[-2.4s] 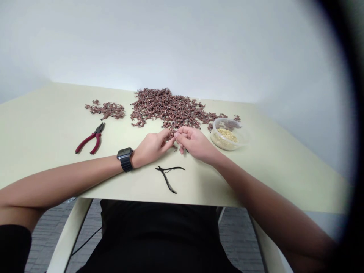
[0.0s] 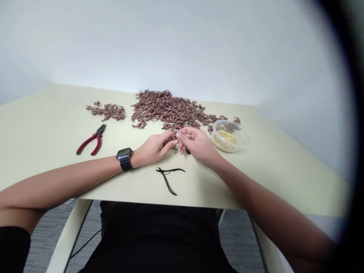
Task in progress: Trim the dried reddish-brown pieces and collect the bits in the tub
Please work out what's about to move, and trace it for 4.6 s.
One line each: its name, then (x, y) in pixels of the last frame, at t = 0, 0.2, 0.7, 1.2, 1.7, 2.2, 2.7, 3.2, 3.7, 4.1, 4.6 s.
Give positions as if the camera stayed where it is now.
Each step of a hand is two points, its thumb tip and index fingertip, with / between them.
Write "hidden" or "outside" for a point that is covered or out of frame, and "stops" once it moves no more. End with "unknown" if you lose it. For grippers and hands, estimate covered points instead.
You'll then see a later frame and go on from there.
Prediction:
right hand: (175, 133)/(178, 139) (176, 135)/(178, 139) (177, 136)/(179, 140) (180, 139)/(180, 139) (176, 138)/(181, 145) (179, 139)/(179, 140) (177, 137)/(181, 141) (177, 137)/(179, 140) (179, 138)/(180, 140) (180, 140)/(180, 141) (176, 139)/(181, 144)

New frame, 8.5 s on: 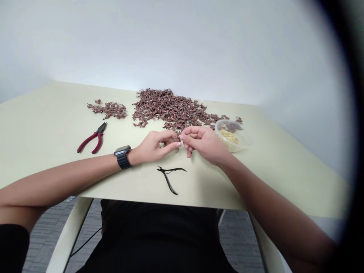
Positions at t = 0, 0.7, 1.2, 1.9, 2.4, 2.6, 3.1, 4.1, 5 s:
right hand: (179, 139)/(181, 141) (179, 139)/(181, 143) (181, 139)/(183, 140) (180, 142)/(185, 147) (181, 142)/(183, 143) (181, 141)/(184, 139) (179, 140)/(183, 141) (180, 141)/(184, 137) (181, 141)/(187, 148)

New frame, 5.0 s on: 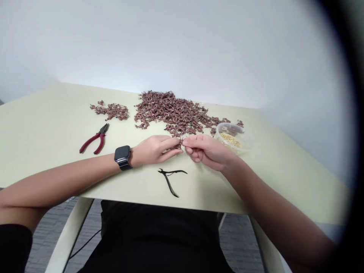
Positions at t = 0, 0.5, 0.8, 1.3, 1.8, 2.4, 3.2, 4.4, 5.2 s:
left hand: (179, 154)/(177, 150) (180, 148)/(179, 147) (180, 150)/(178, 147) (180, 149)/(178, 146) (179, 151)/(177, 148) (180, 148)/(180, 147) (182, 146)/(174, 147) (178, 146)/(177, 145) (181, 145)/(182, 142)
right hand: (183, 143)/(189, 151) (184, 140)/(184, 140) (182, 142)/(184, 145) (182, 140)/(184, 139) (181, 144)/(185, 147) (183, 143)/(183, 142) stops

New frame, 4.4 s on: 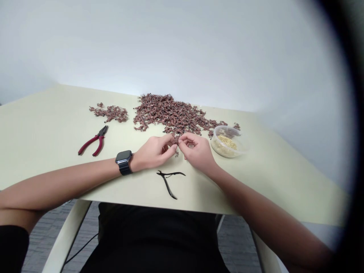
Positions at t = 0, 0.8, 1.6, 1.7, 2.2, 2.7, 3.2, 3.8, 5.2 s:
black-handled pliers with silver jaws: (188, 155) (188, 155) (188, 155) (189, 144) (180, 137) (178, 140) (179, 139) (189, 136) (185, 140)
small reddish-brown piece: (177, 142) (178, 142) (173, 139) (173, 138) (172, 138) (173, 140) (174, 140) (175, 137) (170, 134)
left hand: (176, 148)/(175, 148) (179, 148)/(180, 145) (176, 143)/(176, 138) (175, 142)/(174, 139) (177, 139)/(177, 142) (178, 141)/(174, 148) (179, 144)/(177, 147) (176, 138)/(177, 140) (170, 132)/(166, 137)
right hand: (180, 143)/(180, 146) (182, 141)/(182, 146) (187, 139)/(196, 147) (185, 149)/(197, 155) (194, 126)/(194, 139) (173, 150)/(180, 131) (176, 148)/(181, 126) (185, 139)/(188, 141) (183, 144)/(181, 135)

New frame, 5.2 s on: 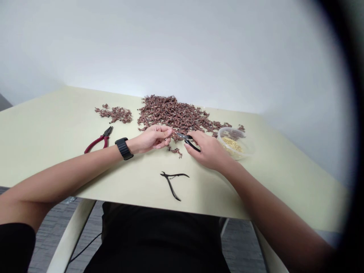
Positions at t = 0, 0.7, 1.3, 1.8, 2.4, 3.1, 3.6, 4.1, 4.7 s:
left hand: (174, 133)/(170, 138) (177, 139)/(176, 132) (179, 135)/(176, 131) (174, 139)/(180, 127) stops
right hand: (187, 145)/(185, 136) (186, 141)/(183, 150) (185, 143)/(183, 142) (187, 138)/(184, 149) (187, 143)/(186, 139) (187, 140)/(185, 150) (187, 143)/(188, 142) (185, 142)/(187, 147) (186, 141)/(187, 142)

